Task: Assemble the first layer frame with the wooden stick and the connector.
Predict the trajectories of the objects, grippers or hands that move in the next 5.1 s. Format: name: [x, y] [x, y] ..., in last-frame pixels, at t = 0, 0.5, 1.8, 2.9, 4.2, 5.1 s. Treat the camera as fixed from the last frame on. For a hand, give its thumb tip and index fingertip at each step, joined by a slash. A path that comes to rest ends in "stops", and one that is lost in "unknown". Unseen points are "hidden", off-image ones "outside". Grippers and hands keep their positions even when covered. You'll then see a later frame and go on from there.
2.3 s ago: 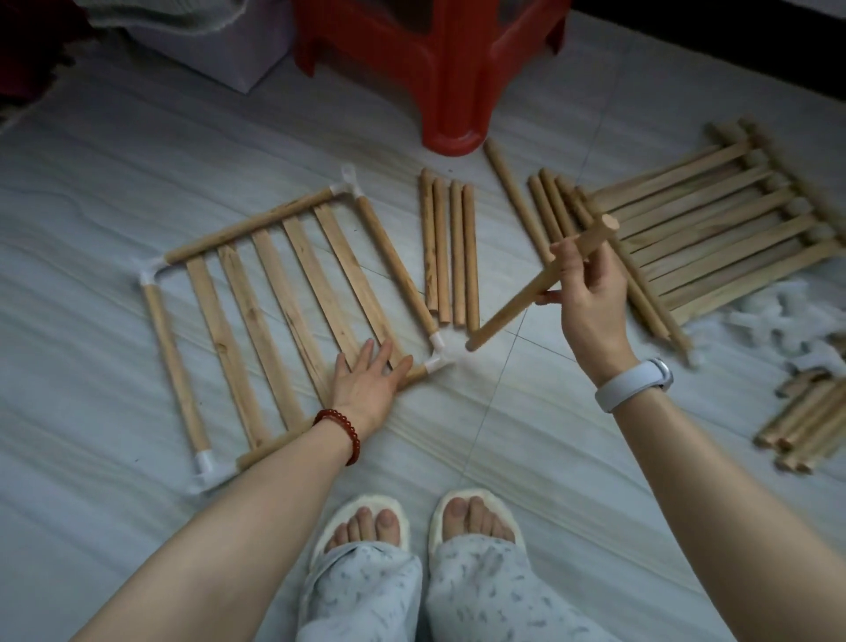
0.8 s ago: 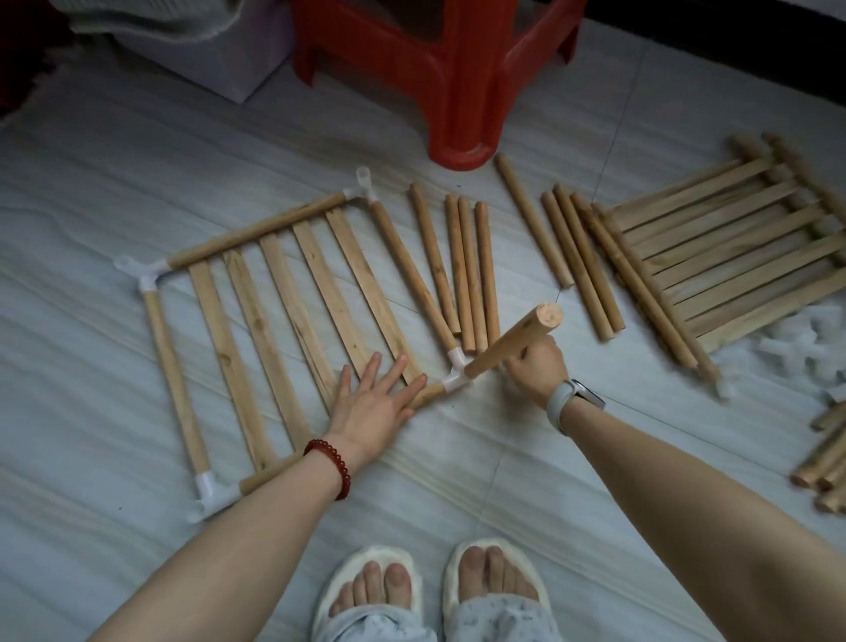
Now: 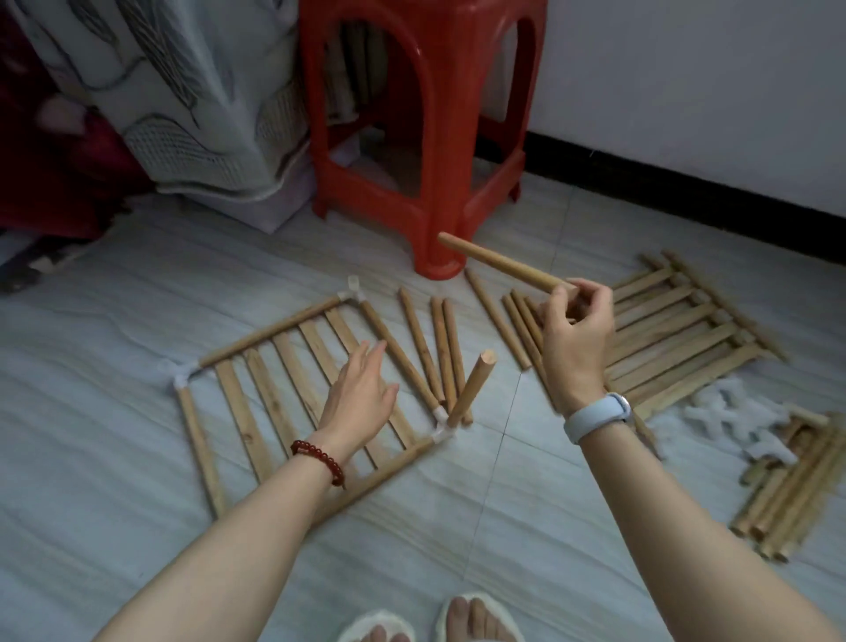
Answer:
slatted wooden frame with white corners: [307, 404] [307, 404] [307, 404] [307, 404] [223, 400] [241, 390]
round wooden stick: [469, 389] [469, 389] [469, 389] [469, 389] [300, 487] [199, 515]
round wooden stick: [509, 267] [284, 365] [138, 482] [178, 503] [103, 269] [103, 269]
left hand: [395, 378]/[380, 335] [255, 422]/[255, 413] [175, 490]/[163, 495] [200, 498]/[196, 498] [321, 494]/[312, 496] [227, 502]/[234, 522]
right hand: [557, 285]/[562, 284] [282, 333]/[288, 315] [348, 484]/[282, 471] [351, 485]/[282, 474] [411, 456]/[401, 437] [391, 444]/[383, 435]

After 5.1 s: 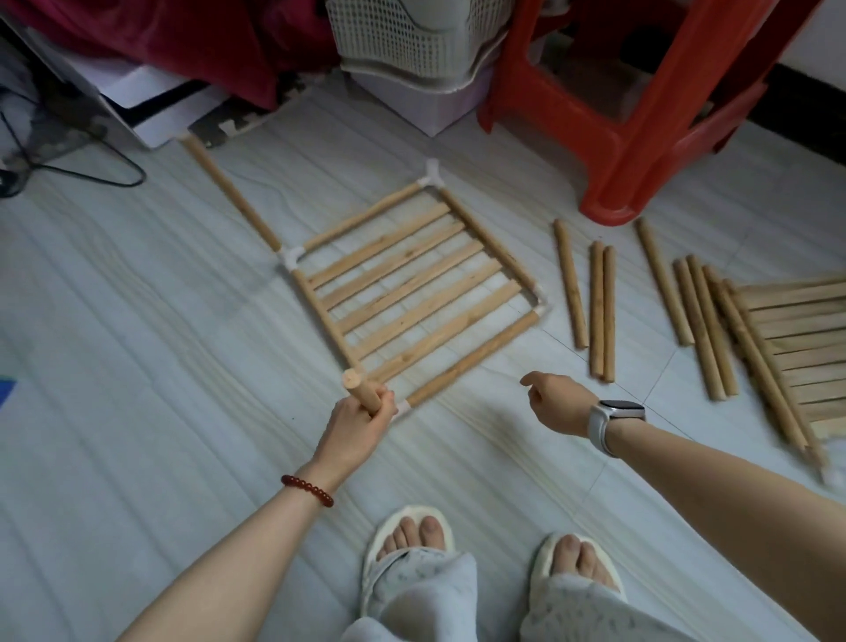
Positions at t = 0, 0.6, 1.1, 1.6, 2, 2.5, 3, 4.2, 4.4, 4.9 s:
slatted wooden frame with white corners: [412, 294] [431, 311] [448, 302] stops
round wooden stick: [365, 393] [276, 392] stops
round wooden stick: [609, 314] [603, 298] [608, 311] [679, 337] [654, 353] [598, 373] [591, 370] hidden hidden hidden
round wooden stick: [596, 308] [596, 308] [596, 308] [596, 308] [596, 308] [596, 308] [596, 308] [605, 130] [590, 140] [578, 159]
left hand: [386, 390]/[391, 408] [420, 413]/[410, 404] [475, 409]/[483, 363] [481, 394]/[502, 365] [485, 388]/[500, 360] [473, 396]/[490, 357] [498, 386]/[497, 350] [493, 275]/[485, 219] [494, 278]/[485, 238] [502, 299]/[495, 264]
right hand: [533, 385]/[520, 374] [592, 356]/[595, 356] [612, 359]/[616, 368] [778, 296]/[760, 306] [727, 311]/[713, 320] [619, 358]/[613, 368] [619, 376]/[604, 351] [622, 117]/[620, 117] [608, 111]/[606, 122] [581, 125]/[576, 132]

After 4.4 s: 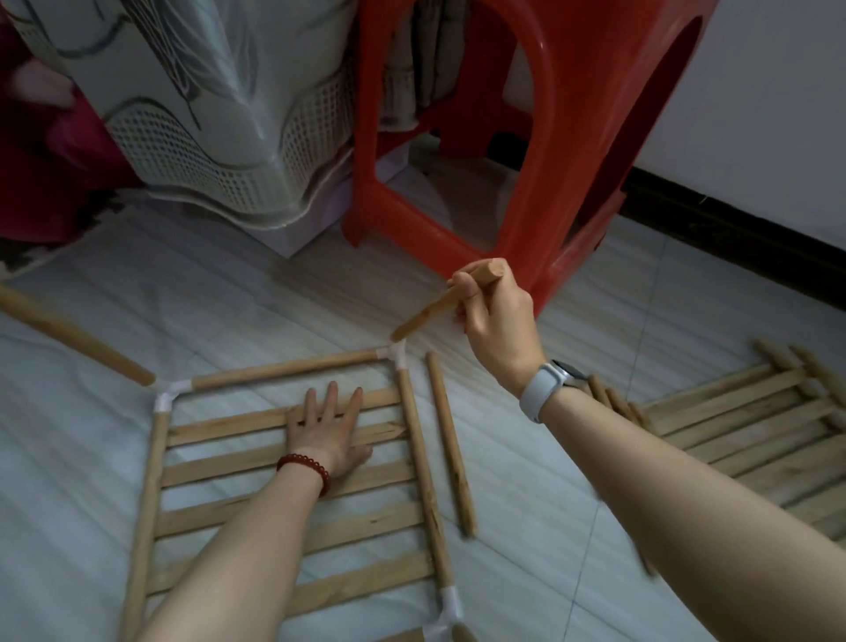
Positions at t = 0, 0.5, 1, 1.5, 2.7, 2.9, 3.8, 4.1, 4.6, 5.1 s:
round wooden stick: [444, 303] [434, 323] [426, 329] [427, 368] stops
left hand: [373, 444]/[358, 387] [384, 476]/[373, 422] [385, 479]/[371, 426] [375, 488]/[361, 448] outside outside outside outside outside outside
right hand: [458, 270]/[460, 280] [431, 283]/[429, 287] [425, 289]/[429, 292] [452, 444]/[435, 419] outside outside outside outside outside outside

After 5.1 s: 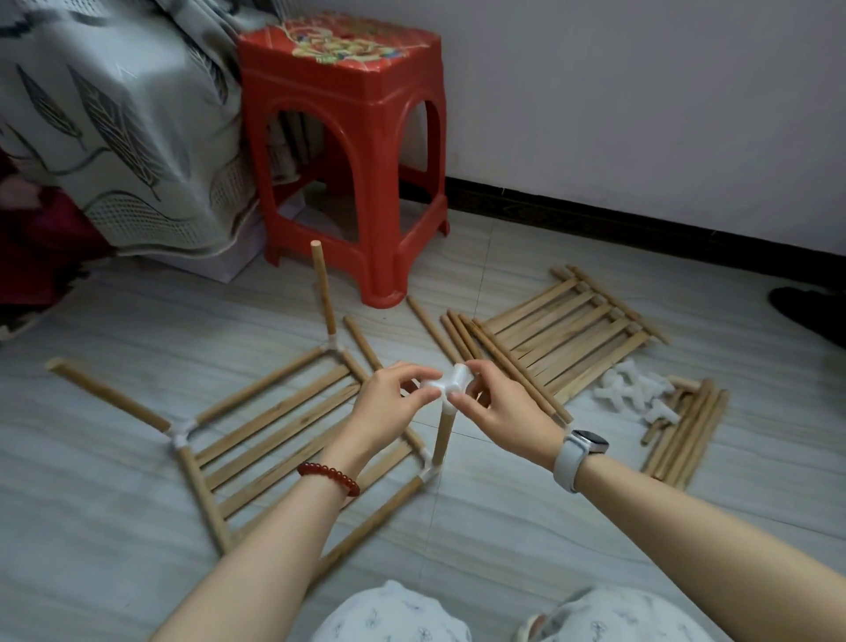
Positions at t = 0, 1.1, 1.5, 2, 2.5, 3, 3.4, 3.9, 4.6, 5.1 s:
white plastic connector: hidden hidden hidden hidden hidden [629, 400] [602, 423] [623, 461] [558, 424] [341, 501]
white plastic connector: hidden hidden hidden hidden hidden hidden hidden hidden [565, 456] [384, 559]
left hand: [438, 387]/[444, 373] [455, 403]/[441, 402] [454, 409]/[435, 368] [458, 377]/[434, 341] [587, 393]/[581, 371] [560, 420]/[558, 389] [594, 432]/[600, 395] [598, 517]/[594, 489] [509, 483]/[511, 480] [214, 563]/[210, 564]
right hand: [447, 389]/[456, 366] [458, 384]/[441, 384] [457, 385]/[443, 397] [470, 368]/[456, 362] [638, 420]/[634, 407] [607, 408]/[619, 390] [595, 420]/[599, 410] [616, 451]/[623, 446] [546, 422]/[542, 424] [321, 515]/[325, 510]

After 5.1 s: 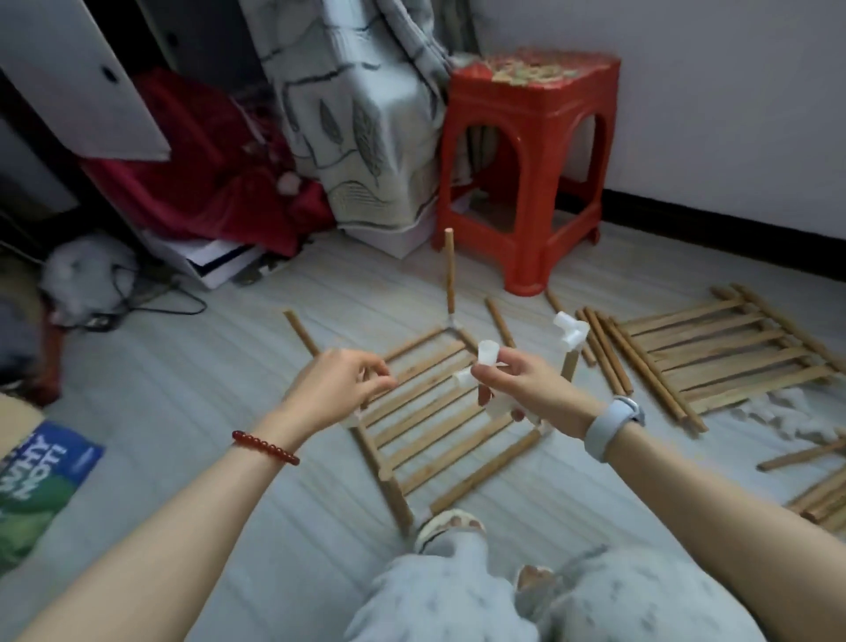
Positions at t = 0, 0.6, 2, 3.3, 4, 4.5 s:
slatted wooden frame with white corners: [443, 413] [443, 413] [483, 376] [490, 369] stops
white plastic connector: [481, 361] [474, 373] [633, 367] [616, 359] [620, 359] [630, 344]
white plastic connector: [505, 405] [508, 414] [516, 362] stops
left hand: [398, 377]/[394, 380] [444, 461]/[447, 447] [602, 410]/[605, 414] [609, 412]/[606, 413] [622, 411]/[623, 416] [516, 352]/[533, 334]
right hand: [468, 362]/[468, 369] [473, 375]/[469, 381] [634, 369]/[636, 356] [619, 376]/[597, 351] [615, 365]/[629, 383] [633, 351]/[636, 362]

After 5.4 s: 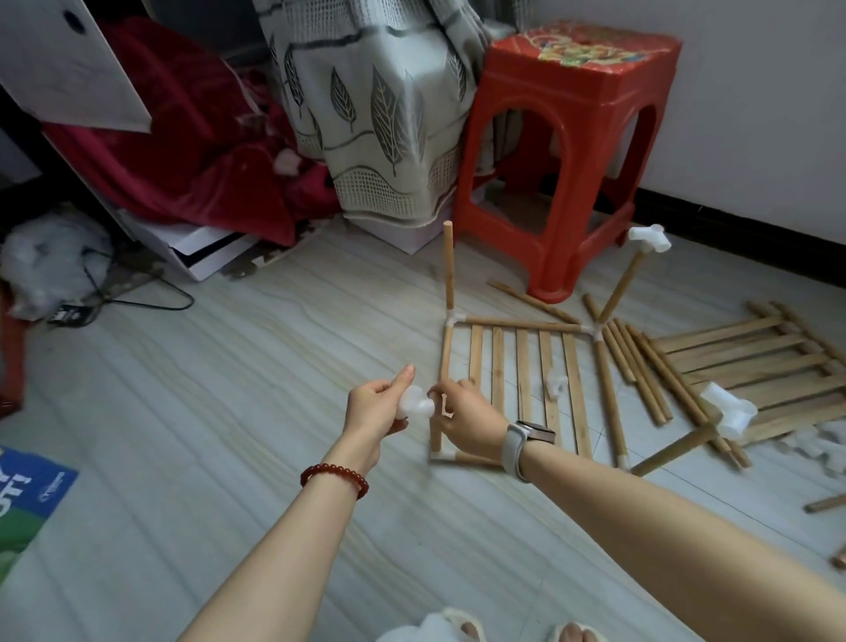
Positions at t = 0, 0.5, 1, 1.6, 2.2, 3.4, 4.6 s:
round wooden stick: [449, 266] [449, 266] [449, 266] [449, 266] [449, 266] hidden [425, 444]
white plastic connector: [415, 404] [436, 391] [435, 383] hidden hidden hidden hidden
white plastic connector: [555, 384] [555, 384] [555, 384] [555, 384] [555, 384] hidden [497, 383]
left hand: [410, 363]/[407, 393] [435, 338]/[418, 378] [425, 366]/[432, 343] [435, 360]/[432, 356] [441, 353]/[435, 370] [455, 305]/[438, 274] [423, 424]/[426, 421]
right hand: [434, 408]/[429, 394] [438, 392]/[438, 378] [442, 394]/[447, 382] [615, 369]/[610, 353] [690, 388]/[696, 392] [582, 388]/[571, 371] [480, 404]/[482, 366]

